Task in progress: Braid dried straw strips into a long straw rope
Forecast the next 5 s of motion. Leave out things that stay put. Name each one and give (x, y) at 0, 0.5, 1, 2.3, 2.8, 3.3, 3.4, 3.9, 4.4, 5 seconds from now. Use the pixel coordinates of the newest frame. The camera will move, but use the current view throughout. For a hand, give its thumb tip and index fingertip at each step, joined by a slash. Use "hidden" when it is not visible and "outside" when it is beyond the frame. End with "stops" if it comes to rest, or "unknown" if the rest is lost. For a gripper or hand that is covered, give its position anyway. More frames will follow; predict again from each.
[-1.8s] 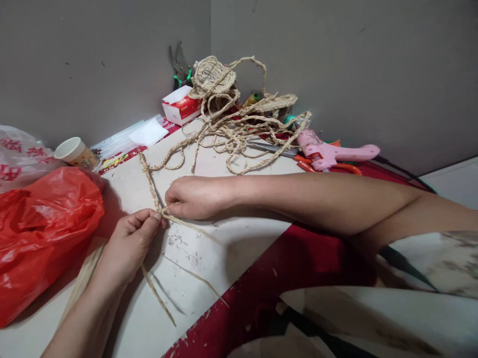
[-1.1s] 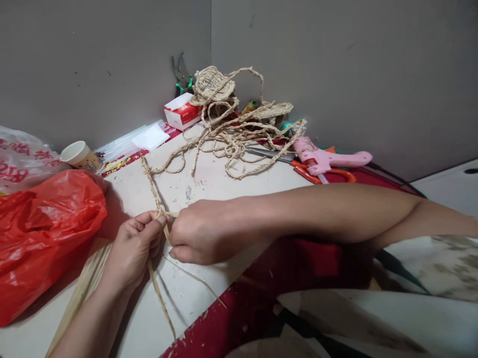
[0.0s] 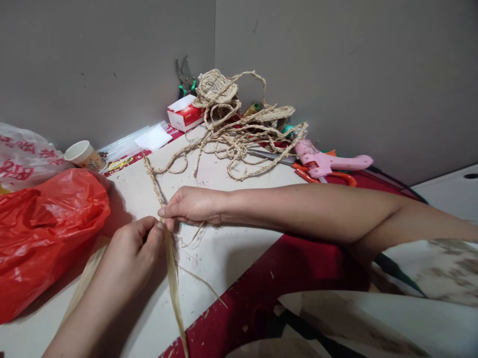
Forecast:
braided straw rope: (160, 199) (159, 199) (160, 200) (162, 205) (151, 190) stops
wide dried straw strip: (87, 278) (87, 278) (87, 278) hidden (223, 245) (224, 244) (218, 255) (214, 267) (214, 274) (225, 268)
left hand: (170, 227)/(165, 244) (153, 213)/(152, 220) (170, 215)/(167, 232) (162, 206)/(163, 204) (169, 216)/(171, 226) (164, 213)/(162, 221) stops
right hand: (158, 214)/(170, 226) (163, 222)/(165, 230) (171, 226)/(175, 233) (60, 215)/(69, 223) (172, 229)/(165, 210) (181, 215)/(184, 225) (181, 218)/(178, 227) (168, 234)/(182, 235) (182, 235)/(185, 237) (176, 239)/(187, 245)

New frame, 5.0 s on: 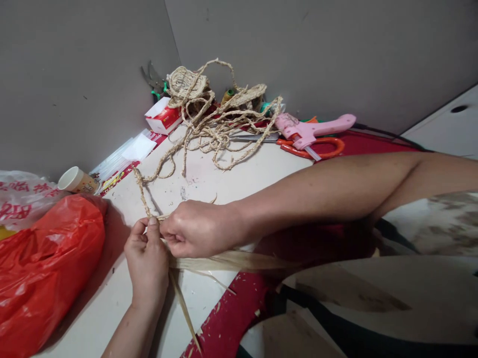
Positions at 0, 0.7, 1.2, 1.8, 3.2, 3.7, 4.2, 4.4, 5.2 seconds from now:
wide dried straw strip: (224, 263) (213, 228) (226, 240) (240, 255) (237, 280) (144, 343) outside outside hidden
left hand: (160, 220)/(162, 227) (158, 221)/(159, 230) (152, 218)/(151, 229) (161, 218)/(162, 225) (156, 217)/(159, 229) unknown
right hand: (174, 244)/(185, 247) (167, 221)/(173, 225) (172, 234)/(174, 233) (171, 243)/(178, 250) (205, 262)/(222, 238) (125, 297)/(146, 305) (12, 255)/(43, 267) (124, 202)/(136, 218) (170, 221)/(172, 220)

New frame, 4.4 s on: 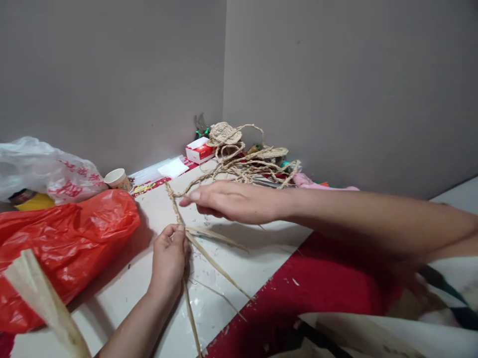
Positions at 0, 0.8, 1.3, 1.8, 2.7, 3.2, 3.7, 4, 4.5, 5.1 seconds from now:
braided straw rope: (178, 213) (182, 208) (185, 206) (185, 206) (183, 205) (187, 204) (188, 207) (190, 209) stops
left hand: (186, 223)/(183, 237) (192, 222)/(186, 234) (194, 222)/(187, 231) (192, 224)/(187, 232) (194, 223)/(185, 226) (199, 225)/(189, 224) (196, 231)/(186, 224) (198, 233)/(191, 226) (209, 242)/(186, 224) (201, 235)/(194, 236)
right hand: (188, 198)/(184, 215) (197, 230)/(199, 230) (197, 227)/(202, 225) (201, 235)/(206, 241) (195, 206)/(205, 220) (186, 226)/(199, 241) (192, 230)/(195, 239) (196, 228)/(196, 239) (197, 235)/(206, 235) (196, 237)/(202, 240)

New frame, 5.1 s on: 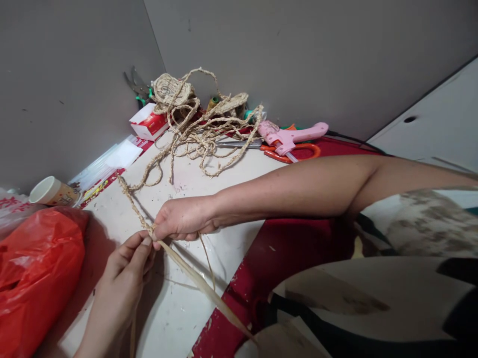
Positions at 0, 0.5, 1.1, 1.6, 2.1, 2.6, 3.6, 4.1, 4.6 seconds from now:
left hand: (160, 240)/(158, 238) (159, 236)/(157, 244) (161, 235)/(156, 246) (161, 239)/(155, 250) (165, 237)/(165, 237) (170, 242)/(167, 236) (159, 239)/(161, 242) (162, 240)/(160, 253) (165, 236)/(160, 254)
right hand: (156, 242)/(162, 245) (164, 235)/(170, 239) (165, 247)/(174, 257) (157, 272)/(184, 270) (150, 238)/(171, 244) (161, 239)/(170, 251) (168, 240)/(173, 247) (170, 248)/(182, 258) (155, 228)/(172, 232)

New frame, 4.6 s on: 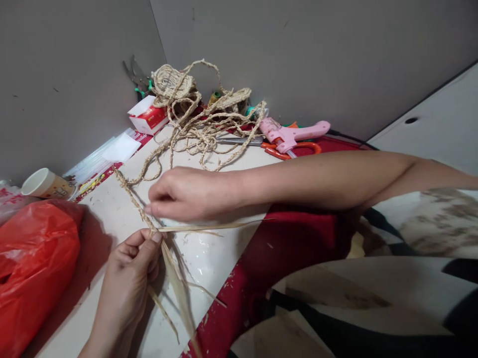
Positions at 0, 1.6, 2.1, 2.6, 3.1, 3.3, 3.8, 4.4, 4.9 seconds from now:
braided straw rope: (141, 211) (150, 216) (145, 215) (141, 203) (142, 204) stops
wide dried straw strip: hidden hidden outside (154, 314) (159, 307) (161, 305) (170, 300) (168, 295) hidden
right hand: (152, 223)/(170, 228) (161, 232)/(176, 230) (162, 232)/(173, 230) (158, 231)/(168, 228) (154, 228)/(169, 227) (154, 228)/(162, 239) (158, 232)/(178, 226) (159, 229)/(167, 241) (159, 230)/(165, 238)

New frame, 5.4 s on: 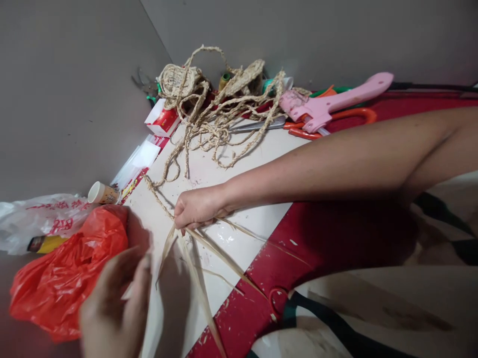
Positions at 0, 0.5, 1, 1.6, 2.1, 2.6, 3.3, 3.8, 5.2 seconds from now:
left hand: (148, 275)/(136, 259) (170, 249)/(166, 247) (175, 237)/(171, 237) (176, 232)/(177, 240) (184, 237)/(180, 235) (191, 241)/(181, 228) (180, 235)/(176, 227) (181, 230)/(177, 229) (186, 229)/(189, 250)
right hand: (181, 230)/(184, 233) (174, 230)/(179, 241) (169, 232)/(180, 240) (177, 232)/(189, 239) (179, 236)/(190, 237) (184, 237)/(187, 238) (183, 239)/(180, 242) (189, 234)/(177, 233) (200, 249)/(212, 259)

